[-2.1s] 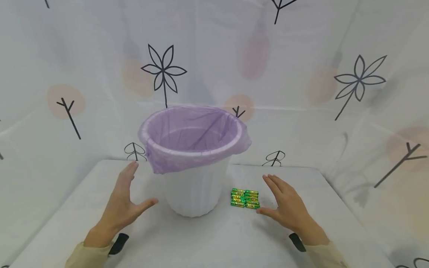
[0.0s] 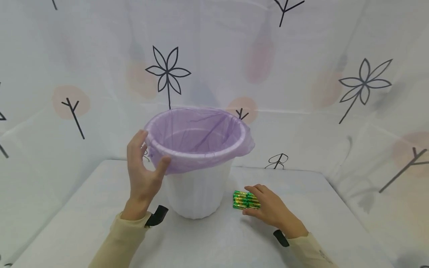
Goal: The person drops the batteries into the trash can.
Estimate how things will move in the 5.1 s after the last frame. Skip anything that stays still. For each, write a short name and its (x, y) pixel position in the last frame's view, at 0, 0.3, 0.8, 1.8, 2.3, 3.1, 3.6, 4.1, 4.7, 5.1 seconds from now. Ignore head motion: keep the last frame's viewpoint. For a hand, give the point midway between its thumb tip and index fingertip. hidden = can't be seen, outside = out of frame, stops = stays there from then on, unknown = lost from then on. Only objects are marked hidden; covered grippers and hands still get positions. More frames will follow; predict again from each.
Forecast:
green and gold battery: (254, 208) (254, 208) (255, 208) (255, 213) (255, 213) (259, 204) (254, 182) (246, 153) (224, 127) (211, 124)
right hand: (250, 201) (251, 204) (254, 210) (258, 215) (259, 215) (260, 207) (259, 187) (251, 157) (229, 130) (217, 126)

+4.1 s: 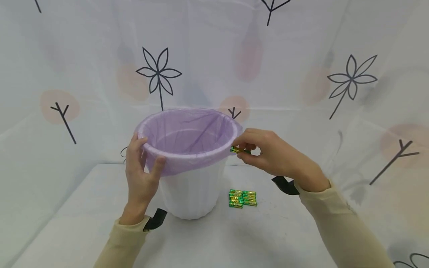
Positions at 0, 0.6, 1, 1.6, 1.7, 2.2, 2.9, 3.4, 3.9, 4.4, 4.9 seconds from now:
green and gold battery: (238, 150) (215, 126) (203, 123) (194, 130) (193, 132) (194, 135) hidden hidden hidden hidden hidden
right hand: (243, 154) (220, 129) (208, 125) (200, 132) (200, 134) (201, 136) (202, 133) (228, 131) (246, 157) (250, 183) (246, 193)

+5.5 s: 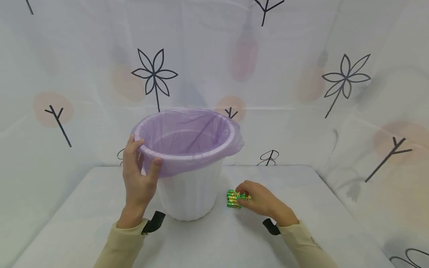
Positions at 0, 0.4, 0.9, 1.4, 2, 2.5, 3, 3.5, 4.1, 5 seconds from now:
green and gold battery: (234, 206) (234, 206) (234, 206) (232, 206) (231, 205) (232, 205) (231, 208) (231, 214) (230, 215) (228, 207)
right hand: (243, 199) (240, 204) (239, 207) (238, 207) (237, 207) (237, 208) (237, 210) (236, 216) (235, 220) (235, 211)

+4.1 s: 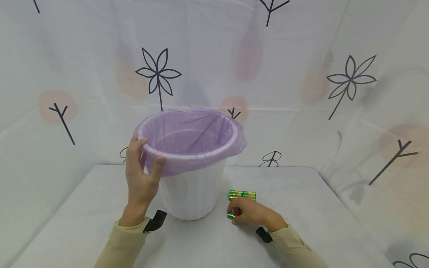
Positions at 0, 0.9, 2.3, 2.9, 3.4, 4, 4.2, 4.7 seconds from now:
green and gold battery: (232, 216) (232, 208) (233, 166) (219, 137) (202, 127) (193, 131) stops
right hand: (236, 220) (237, 212) (238, 169) (226, 141) (208, 128) (199, 134) stops

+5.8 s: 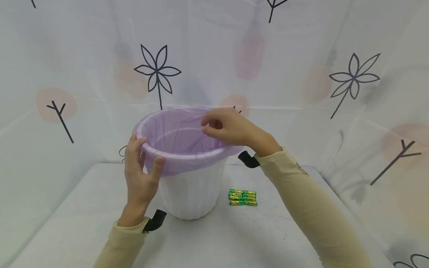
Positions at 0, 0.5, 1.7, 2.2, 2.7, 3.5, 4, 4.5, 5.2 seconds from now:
right hand: (210, 130) (232, 134) (247, 181) (241, 194) (239, 203) (239, 207) (238, 209) stops

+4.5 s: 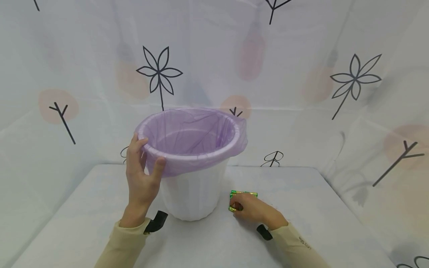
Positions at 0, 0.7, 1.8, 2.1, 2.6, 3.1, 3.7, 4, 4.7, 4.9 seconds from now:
green and gold battery: (234, 210) (233, 210) (238, 206) (243, 201) (244, 190) (241, 174) (224, 145) (214, 136) (198, 133) (197, 133)
right hand: (239, 213) (239, 212) (243, 209) (246, 205) (247, 194) (245, 177) (229, 148) (220, 138) (205, 135) (204, 136)

